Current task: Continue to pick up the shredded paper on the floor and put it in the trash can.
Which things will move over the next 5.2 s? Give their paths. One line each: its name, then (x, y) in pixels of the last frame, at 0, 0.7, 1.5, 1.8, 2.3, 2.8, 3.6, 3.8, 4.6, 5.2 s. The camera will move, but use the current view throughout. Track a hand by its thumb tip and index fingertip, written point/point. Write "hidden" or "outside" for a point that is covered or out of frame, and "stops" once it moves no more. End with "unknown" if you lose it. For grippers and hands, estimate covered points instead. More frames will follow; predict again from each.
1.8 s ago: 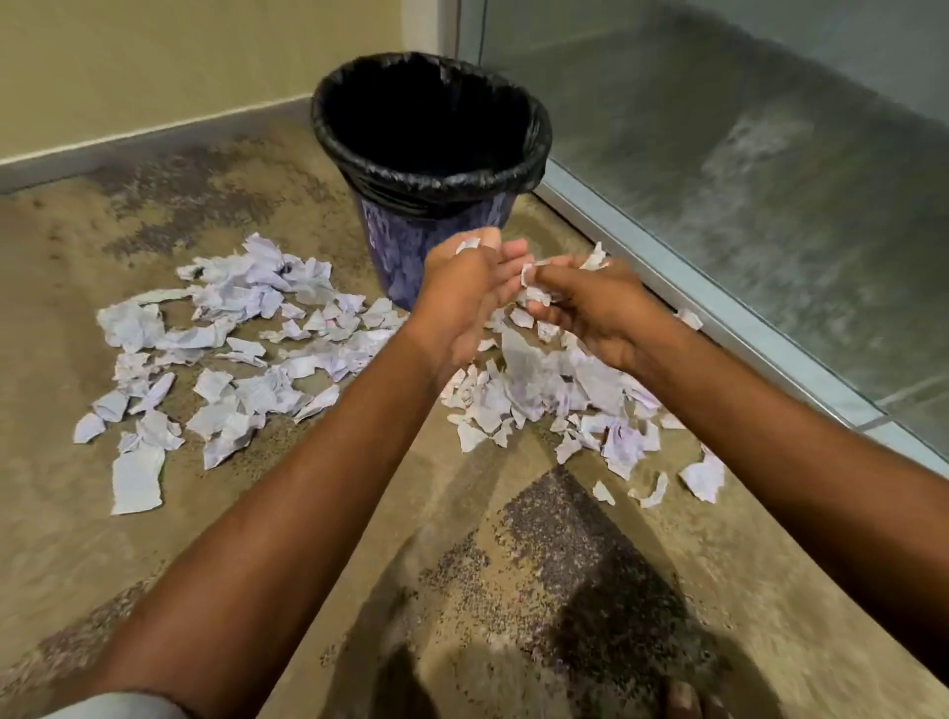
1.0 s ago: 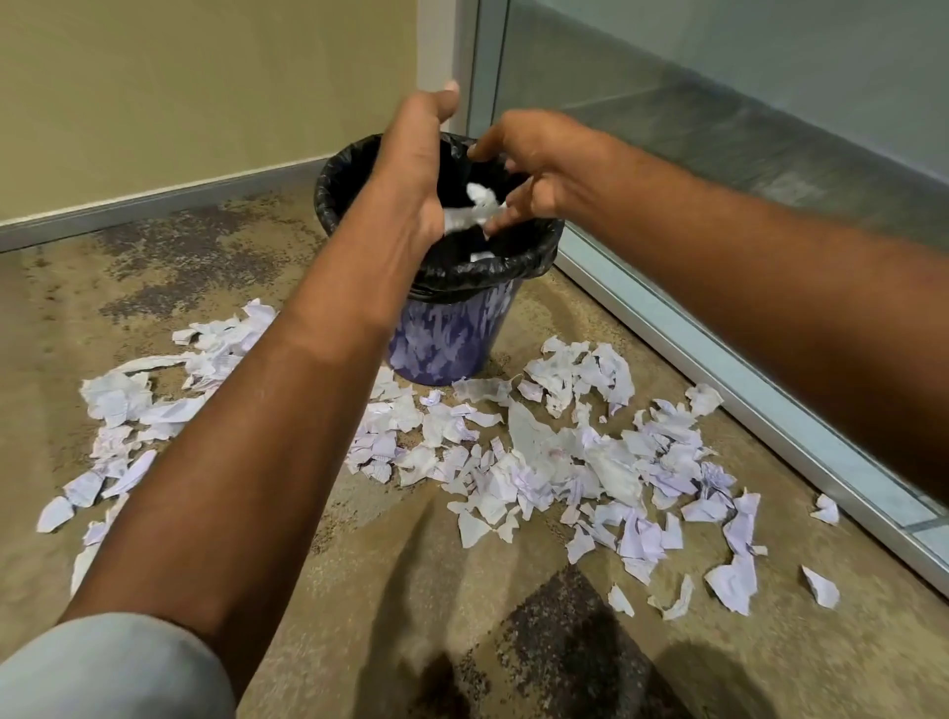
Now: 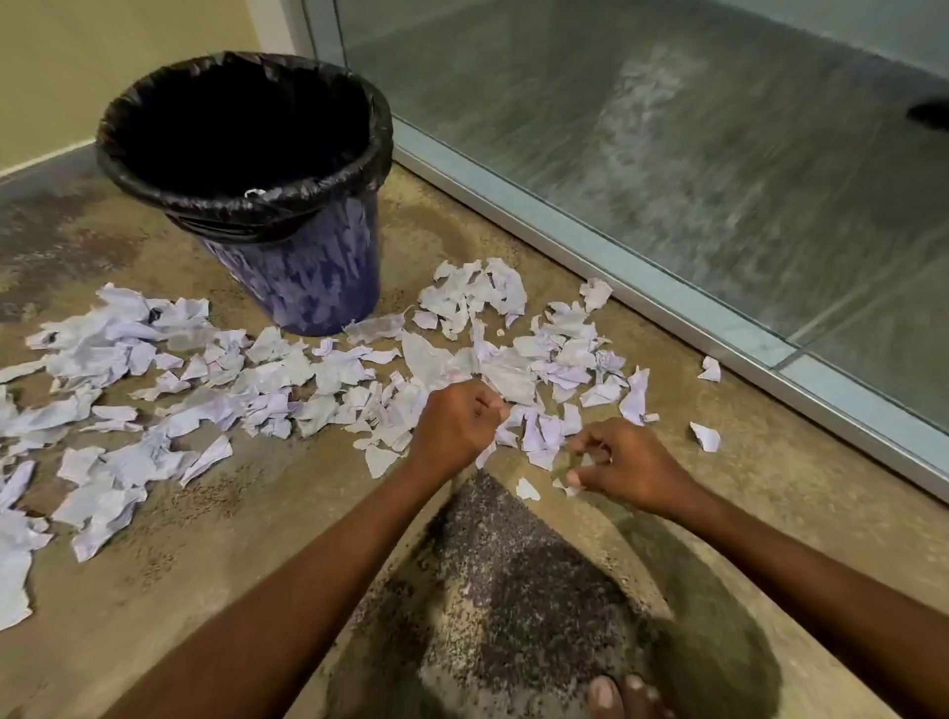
handful of torn paper scraps: (543, 433) (543, 433) (543, 433) (543, 433) (533, 449) (534, 438) (326, 71) (253, 60) hidden hidden
left hand: (501, 409)/(501, 417) (493, 445)/(497, 448) (508, 450)/(515, 456) (521, 442)/(526, 444) (507, 448)/(507, 447) (515, 437)/(517, 433) (296, 76)/(295, 80) (230, 73)/(242, 75) (423, 202)/(430, 210) (600, 463)/(600, 416)
right hand: (575, 482)/(581, 466) (518, 502)/(513, 469) (602, 444)/(619, 421) (615, 442)/(612, 429) (541, 486)/(543, 418) (525, 459)/(527, 425) (331, 138)/(330, 81) (280, 128)/(260, 72) (482, 239)/(480, 235) (696, 447)/(693, 418)

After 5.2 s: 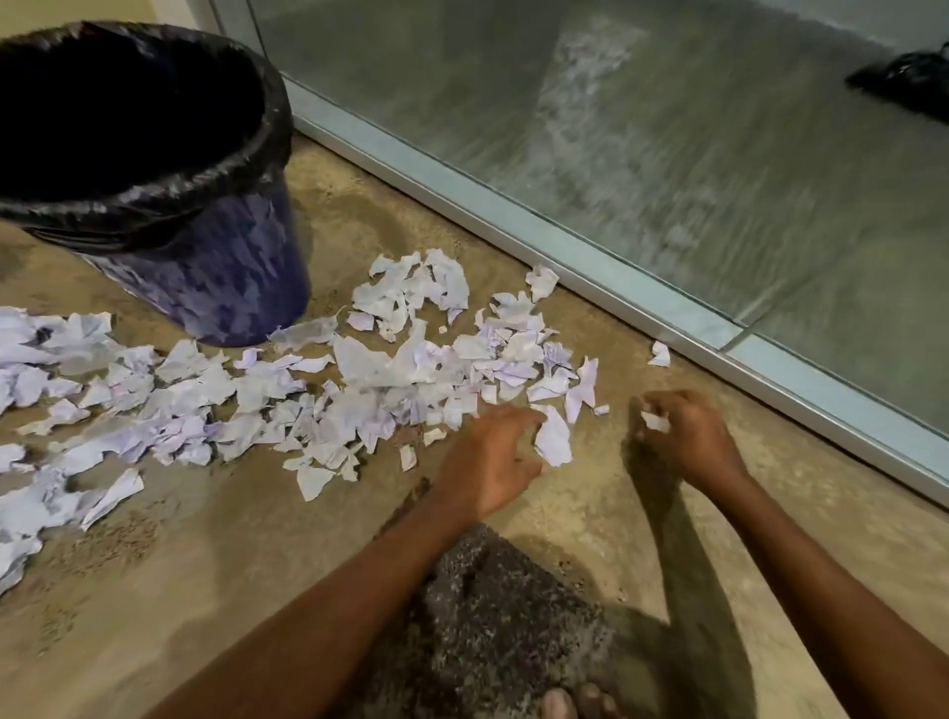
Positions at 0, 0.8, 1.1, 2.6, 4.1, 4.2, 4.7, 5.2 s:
handful of torn paper scraps: (568, 409) (568, 409) (571, 388) (494, 292) hidden hidden hidden hidden
handful of torn paper scraps: (341, 430) (341, 430) (341, 430) (341, 430) (341, 430) (341, 430) (361, 421) (361, 415)
left hand: (545, 467)/(544, 416) (541, 411)/(551, 375) (558, 406)/(546, 344) (505, 308)/(485, 299) (271, 147)/(284, 168) (318, 267)/(330, 282) (361, 479)/(314, 399) (339, 446)/(335, 424)
right hand: (646, 438)/(642, 408) (641, 356)/(635, 355) (611, 374)/(609, 346) (498, 321)/(498, 291) (301, 187)/(284, 174) (350, 278)/(345, 268) (402, 472)/(401, 440) (409, 417)/(393, 430)

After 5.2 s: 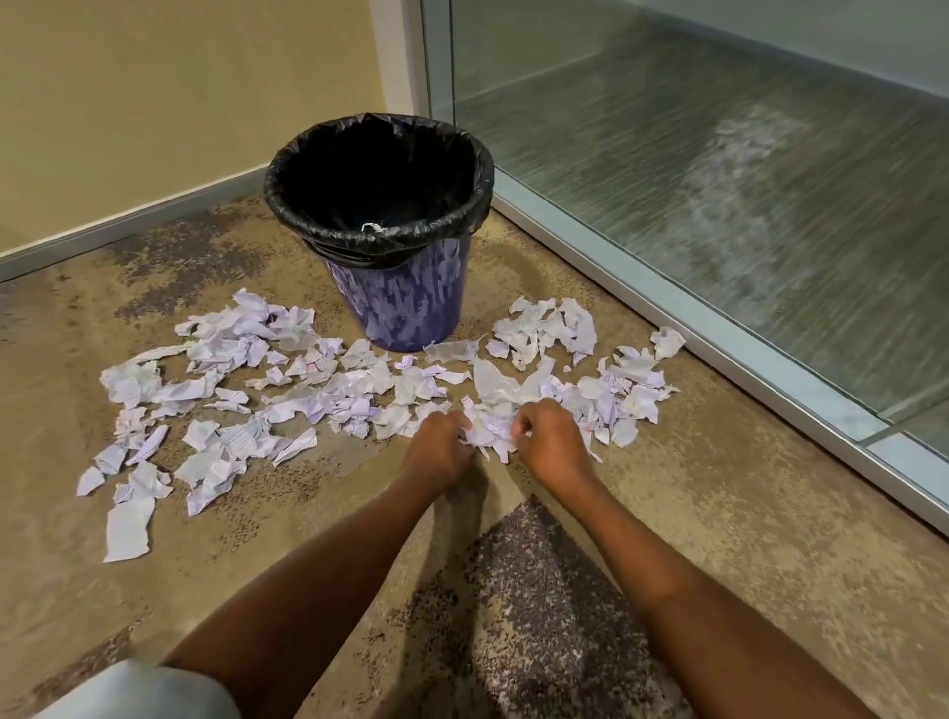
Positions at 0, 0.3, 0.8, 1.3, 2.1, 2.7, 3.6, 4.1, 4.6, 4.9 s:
handful of torn paper scraps: (489, 427) (491, 424) (495, 417) (514, 320) (384, 132) hidden hidden hidden hidden hidden
handful of torn paper scraps: (601, 406) (601, 406) (601, 406) (601, 406) (601, 406) (601, 406) (564, 409) (551, 405) (550, 373) (564, 312)
left hand: (468, 448)/(468, 429) (468, 446)/(475, 426) (511, 439)/(500, 420) (518, 356)/(517, 328) (391, 175)/(397, 153) (367, 154)/(384, 143) (538, 448)/(544, 377) (538, 420)/(542, 407) (548, 396)/(542, 384) (563, 331)/(557, 314)
right hand: (533, 437)/(520, 444) (535, 429)/(521, 429) (499, 431)/(500, 406) (515, 354)/(517, 330) (399, 169)/(383, 145) (420, 160)/(408, 146) (574, 447)/(589, 376) (556, 442)/(561, 398) (553, 395)/(561, 380) (564, 334)/(575, 316)

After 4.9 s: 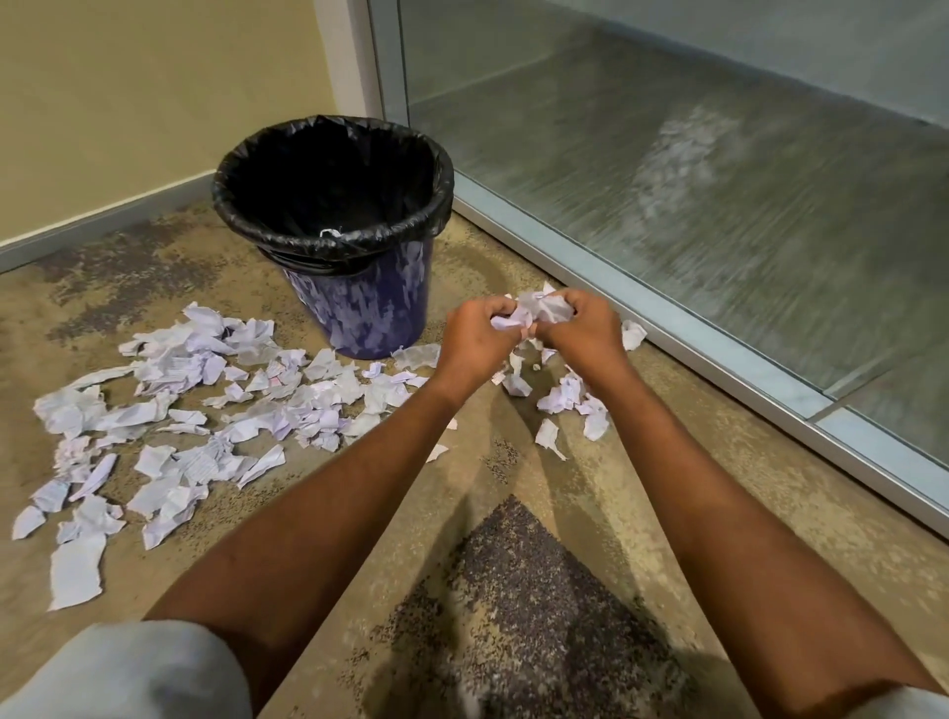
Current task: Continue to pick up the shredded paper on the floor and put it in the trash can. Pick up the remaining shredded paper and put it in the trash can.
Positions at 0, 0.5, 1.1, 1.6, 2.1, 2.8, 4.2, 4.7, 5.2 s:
handful of torn paper scraps: (534, 310) (435, 138) hidden hidden hidden hidden hidden hidden hidden
handful of torn paper scraps: (575, 402) (575, 402) (575, 402) (575, 402) (585, 392) (584, 396) (581, 371) (563, 395) (553, 333)
left hand: (531, 330)/(524, 313) (434, 168)/(425, 155) (330, 180)/(315, 125) (494, 245)/(498, 233) (556, 436)/(550, 392) (554, 416)/(563, 414) (570, 445)/(562, 426) (545, 426)/(541, 418) (546, 337)/(544, 328)
right hand: (532, 333)/(541, 315) (430, 175)/(439, 149) (386, 188)/(376, 132) (547, 270)/(541, 260) (601, 432)/(601, 378) (592, 420)/(595, 404) (583, 383)/(584, 377) (570, 411)/(572, 403) (553, 333)/(554, 320)

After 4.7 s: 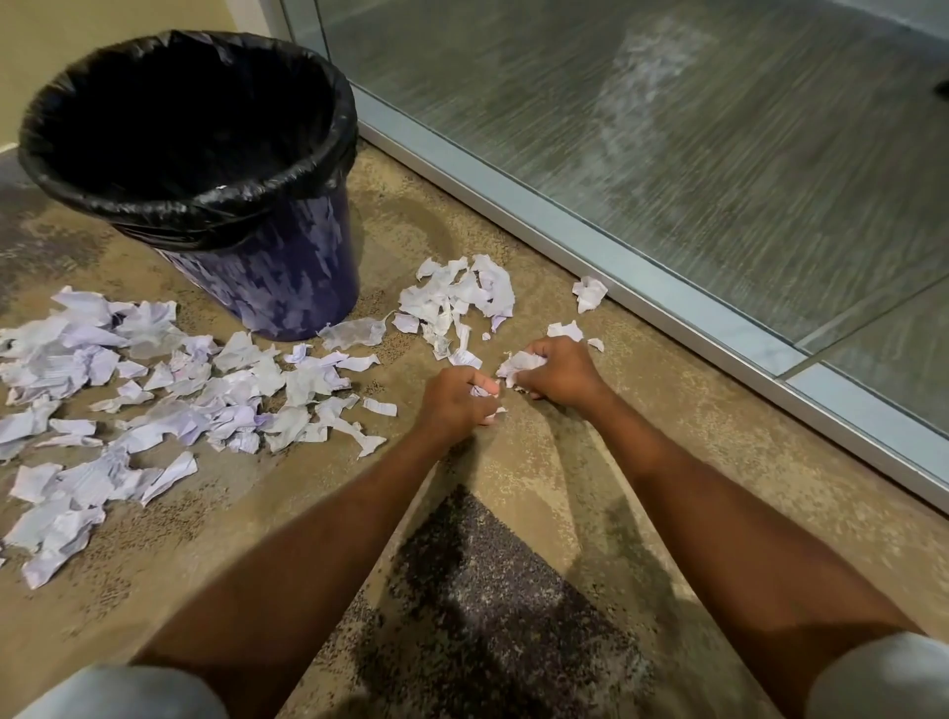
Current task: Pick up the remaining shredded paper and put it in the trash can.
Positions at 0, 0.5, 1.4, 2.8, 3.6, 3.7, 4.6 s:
handful of torn paper scraps: (512, 371) (489, 304) (206, 107) hidden hidden hidden hidden
small bunch of paper scraps: (587, 297) (587, 297) (587, 297) (587, 297) (587, 297) (588, 310) (546, 304)
left hand: (494, 405)/(490, 397) (483, 309)/(481, 297) outside/(143, 22) (525, 386)/(524, 369) (561, 340)/(564, 309) (576, 354)/(574, 316) (528, 329)/(533, 331)
right hand: (522, 385)/(525, 376) (491, 303)/(492, 287) (213, 59)/(209, 59) (554, 407)/(555, 391) (601, 340)/(593, 332) (606, 333)/(598, 320) (558, 321)/(544, 310)

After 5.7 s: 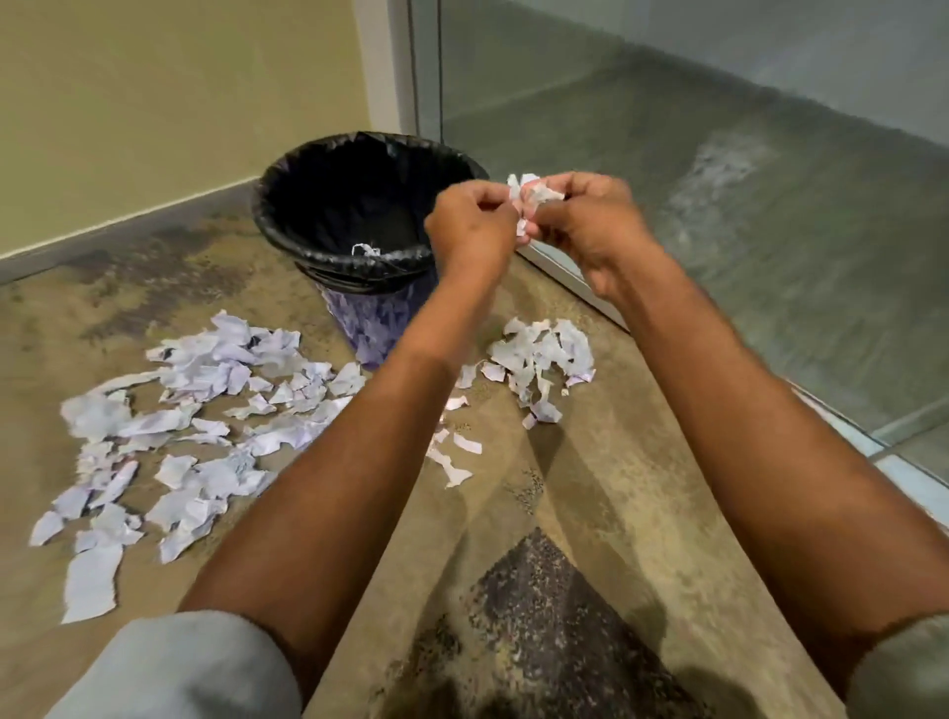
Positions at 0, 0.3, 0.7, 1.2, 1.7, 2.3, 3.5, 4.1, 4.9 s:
small bunch of paper scraps: (528, 199) (426, 163) hidden hidden hidden hidden hidden hidden hidden
clump of torn paper scraps: (540, 359) (540, 359) (540, 359) (540, 359) (536, 355) (543, 351) (532, 362) (535, 338) (506, 208)
left hand: (508, 214)/(520, 206) (411, 170)/(418, 163) (372, 135)/(387, 142) (512, 320)/(526, 318) (557, 434)/(545, 397) (511, 369)/(517, 360) (525, 358)/(521, 348) (532, 347)/(535, 342) (518, 233)/(516, 226)
right hand: (527, 223)/(527, 203) (438, 190)/(434, 163) (442, 188)/(437, 168) (548, 384)/(549, 379) (557, 395)/(570, 345) (576, 379)/(574, 382) (536, 364)/(536, 354) (548, 351)/(544, 339) (525, 231)/(511, 212)

